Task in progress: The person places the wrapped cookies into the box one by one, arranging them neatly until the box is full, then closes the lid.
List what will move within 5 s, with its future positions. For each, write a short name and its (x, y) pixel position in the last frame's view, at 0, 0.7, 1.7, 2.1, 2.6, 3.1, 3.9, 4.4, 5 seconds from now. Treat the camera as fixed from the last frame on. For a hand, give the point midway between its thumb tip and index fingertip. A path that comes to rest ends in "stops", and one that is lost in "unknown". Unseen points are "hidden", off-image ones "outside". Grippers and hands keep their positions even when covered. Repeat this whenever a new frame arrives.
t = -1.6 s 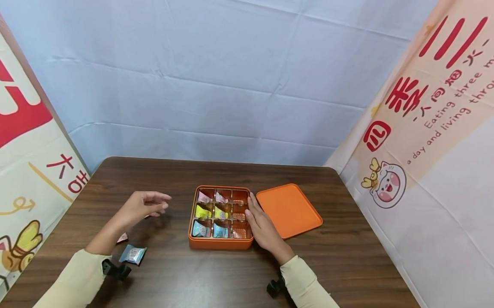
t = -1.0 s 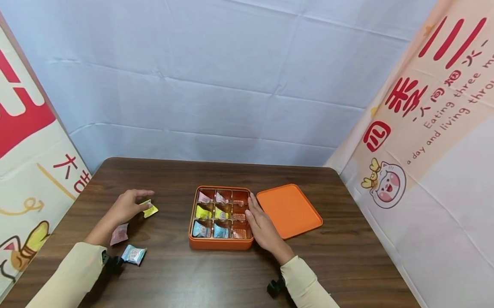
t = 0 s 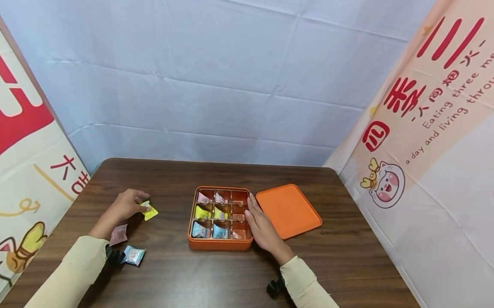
yellow wrapped cookie: (149, 210) (150, 213) (173, 205) (178, 204) (184, 202) (191, 202) (202, 203) (206, 204) (215, 204)
left hand: (155, 204) (154, 207) (175, 202) (180, 201) (187, 200) (192, 200) (203, 199) (208, 201) (216, 200)

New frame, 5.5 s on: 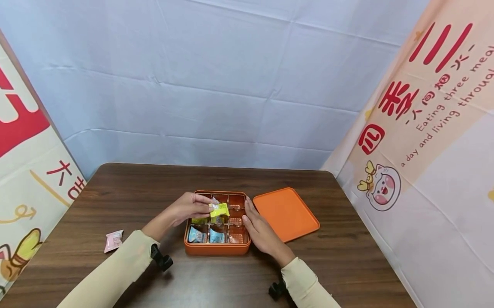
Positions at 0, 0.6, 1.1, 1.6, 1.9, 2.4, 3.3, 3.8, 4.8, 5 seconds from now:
yellow wrapped cookie: (219, 210) (223, 212) (229, 214) (233, 214) (234, 214) stops
left hand: (221, 205) (226, 208) (231, 208) (236, 208) (237, 210) (238, 210) (228, 203) (213, 203) (182, 209) (175, 212)

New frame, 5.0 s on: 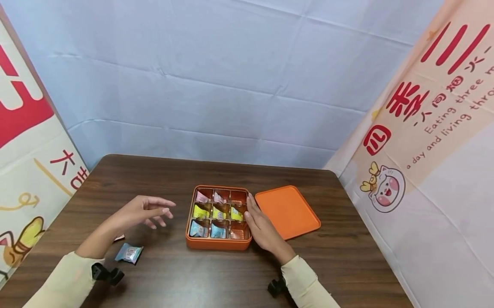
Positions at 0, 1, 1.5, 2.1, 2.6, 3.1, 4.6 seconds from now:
blue wrapped cookie: (129, 253) (129, 253) (129, 253) (129, 253) (130, 253) (134, 247) (152, 228)
left hand: (177, 207) (152, 224) (146, 236) (145, 246) (142, 252) (146, 244) (152, 225)

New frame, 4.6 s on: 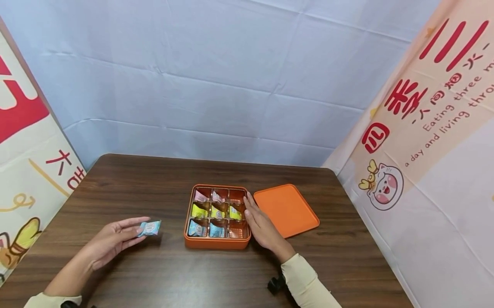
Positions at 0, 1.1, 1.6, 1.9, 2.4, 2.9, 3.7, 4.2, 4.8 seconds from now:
blue wrapped cookie: (150, 228) (169, 224) (175, 221) (180, 221) (190, 222) (196, 221) (204, 220) (210, 221) (216, 221)
left hand: (151, 225) (171, 220) (176, 218) (182, 219) (191, 218) (197, 217) (205, 216) (211, 216) (217, 216)

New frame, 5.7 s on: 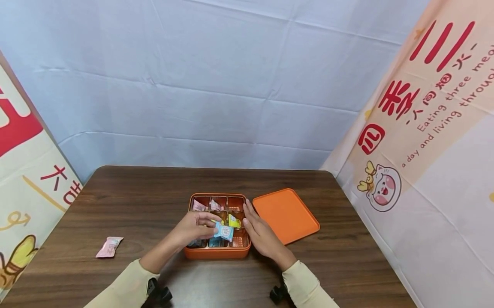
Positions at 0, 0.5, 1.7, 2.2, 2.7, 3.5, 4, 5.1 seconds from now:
blue wrapped cookie: (223, 231) (228, 232) (236, 240) stops
left hand: (226, 225) (230, 226) (230, 227) (223, 225) (209, 223) (188, 230) (181, 231) (156, 233)

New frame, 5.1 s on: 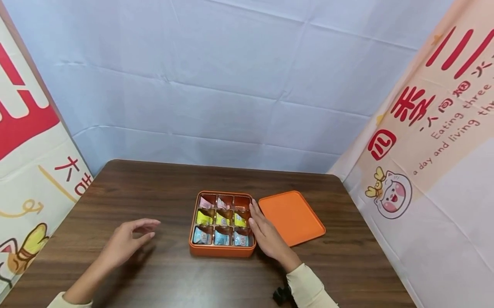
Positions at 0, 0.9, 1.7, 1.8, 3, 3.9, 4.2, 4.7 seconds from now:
pink wrapped cookie: (118, 239) (118, 239) (119, 238) (118, 238) (120, 239) (139, 226) (148, 225) (167, 217)
left hand: (163, 228) (130, 235) (126, 234) (127, 235) (130, 232) (141, 223) (148, 223) (168, 215)

